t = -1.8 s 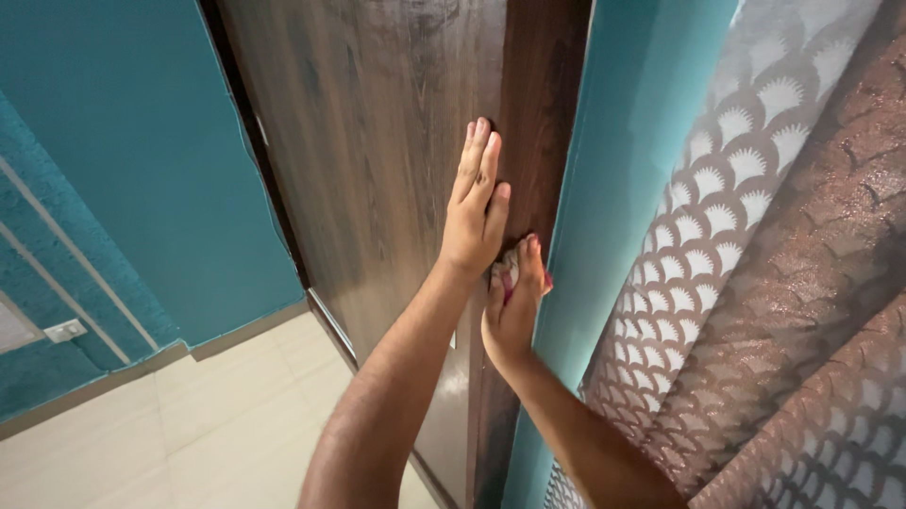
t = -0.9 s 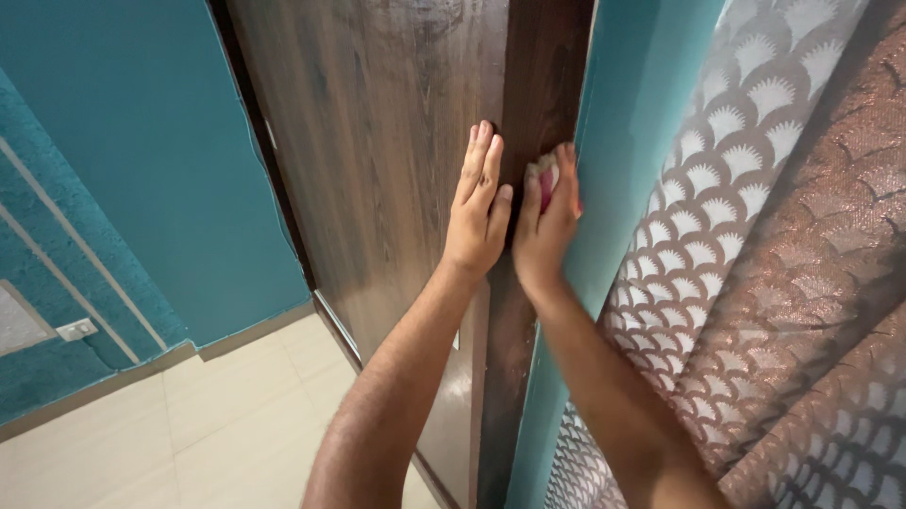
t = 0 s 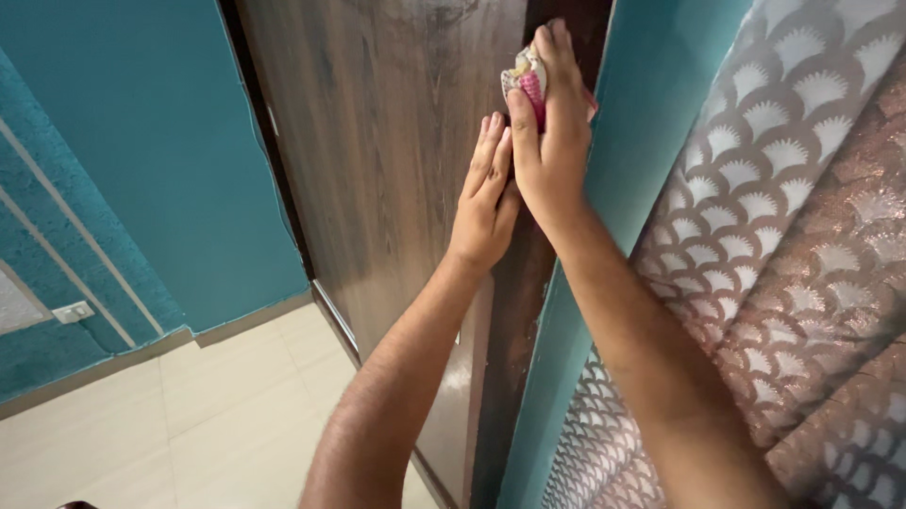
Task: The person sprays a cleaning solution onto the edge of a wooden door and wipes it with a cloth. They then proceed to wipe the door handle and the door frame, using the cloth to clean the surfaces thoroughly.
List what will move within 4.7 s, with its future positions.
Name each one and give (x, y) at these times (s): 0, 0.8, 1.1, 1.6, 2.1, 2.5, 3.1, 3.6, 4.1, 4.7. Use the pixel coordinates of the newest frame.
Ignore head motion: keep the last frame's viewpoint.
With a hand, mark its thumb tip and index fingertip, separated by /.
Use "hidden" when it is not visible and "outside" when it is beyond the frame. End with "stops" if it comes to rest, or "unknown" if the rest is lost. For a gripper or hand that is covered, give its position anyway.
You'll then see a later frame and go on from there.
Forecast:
pink, white and yellow checked cloth: (529, 88) (516, 100) (511, 106) (513, 96) (518, 94) (519, 99) (516, 133) (517, 154) (513, 191) (511, 226)
left hand: (511, 181)/(510, 130) (509, 186)/(511, 138) (492, 200)/(484, 146) (523, 150)/(490, 92) (547, 105)/(472, 68) (542, 112)/(482, 63) (531, 147)/(488, 99) (530, 168)/(488, 121) (527, 206)/(487, 162) (521, 238)/(487, 198)
right hand: (520, 93)/(547, 38) (500, 115)/(546, 61) (485, 119)/(535, 83) (500, 109)/(529, 85) (571, 99)/(563, 76) (553, 114)/(556, 74) (558, 120)/(560, 72) (567, 127)/(562, 69) (562, 129)/(564, 72) (540, 144)/(538, 93)

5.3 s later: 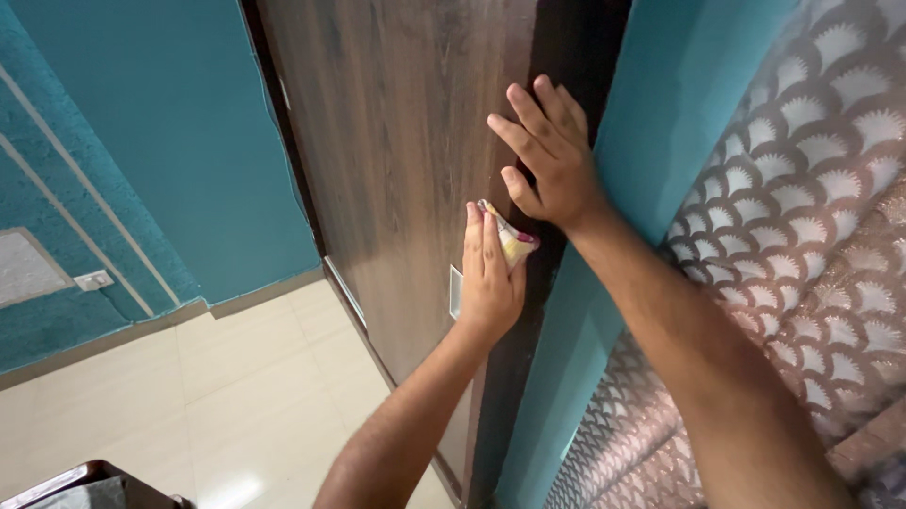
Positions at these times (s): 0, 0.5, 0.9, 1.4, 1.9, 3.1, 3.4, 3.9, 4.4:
pink, white and yellow checked cloth: (510, 240) (507, 265) (505, 278) (503, 294) (503, 296) (517, 212) (521, 191) (530, 137) (526, 158)
left hand: (521, 251)/(488, 214) (515, 272)/(486, 237) (512, 285)/(483, 251) (509, 300)/(481, 269) (511, 300)/(481, 270) (529, 219)/(491, 176) (529, 204)/(494, 154) (528, 151)/(501, 91) (522, 170)/(499, 118)
right hand: (507, 162)/(493, 118) (509, 163)/(496, 127) (510, 162)/(497, 125) (510, 163)/(496, 126) (516, 164)/(516, 108) (538, 155)/(537, 93) (547, 154)/(542, 89) (551, 157)/(542, 90) (541, 158)/(537, 89)

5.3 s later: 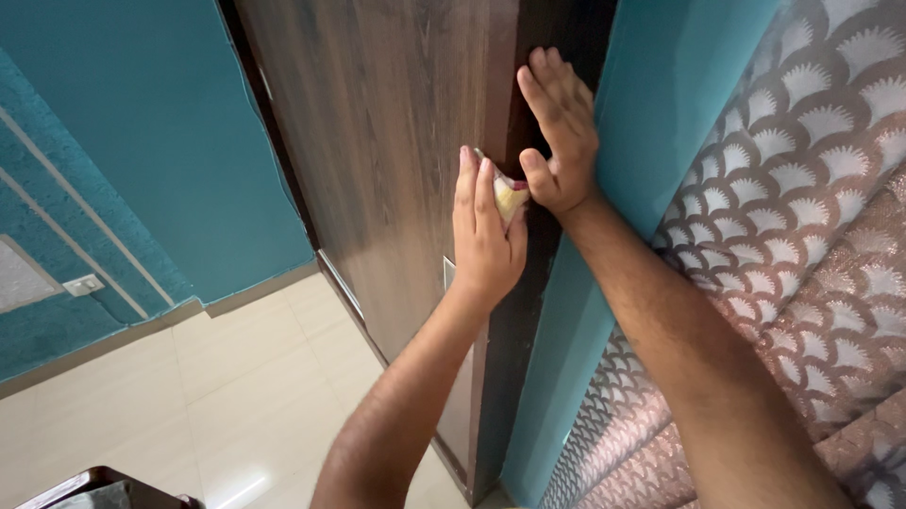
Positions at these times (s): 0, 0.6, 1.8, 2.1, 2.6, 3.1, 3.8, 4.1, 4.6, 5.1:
pink, white and yellow checked cloth: (505, 197) (502, 238) (500, 276) (503, 242) (511, 177) (518, 106) (515, 100) (517, 101) (502, 101) (489, 74)
left hand: (514, 204)/(484, 161) (506, 245)/(481, 208) (509, 275)/(478, 246) (513, 247)/(478, 210) (517, 186)/(484, 137) (526, 117)/(488, 57) (527, 116)/(489, 58) (538, 117)/(486, 60) (540, 180)/(478, 117) (530, 201)/(469, 153)
right hand: (528, 145)/(526, 72) (520, 144)/(525, 74) (524, 140)/(528, 76) (522, 142)/(527, 77) (540, 139)/(528, 75) (552, 139)/(533, 75) (545, 119)/(543, 70) (524, 140)/(536, 96) (463, 128)/(502, 64) (488, 78)/(503, 11)

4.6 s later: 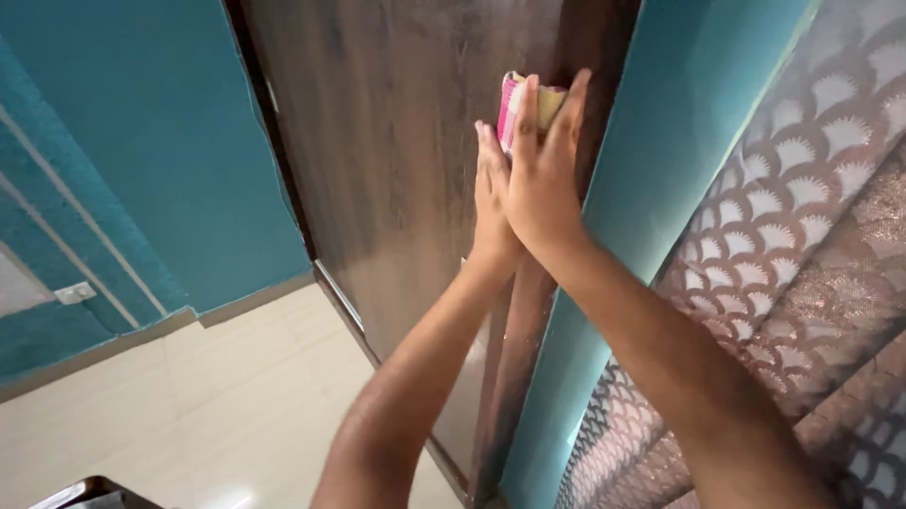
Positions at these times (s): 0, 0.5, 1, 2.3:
pink, white and yellow checked cloth: (527, 110) (516, 86) (516, 81) (544, 124)
left hand: (558, 185)/(501, 126) (547, 205)/(492, 159) (545, 208)/(499, 162) (533, 205)/(494, 162)
right hand: (488, 135)/(529, 76) (514, 90)/(534, 29) (534, 63)/(555, 6) (539, 136)/(579, 80)

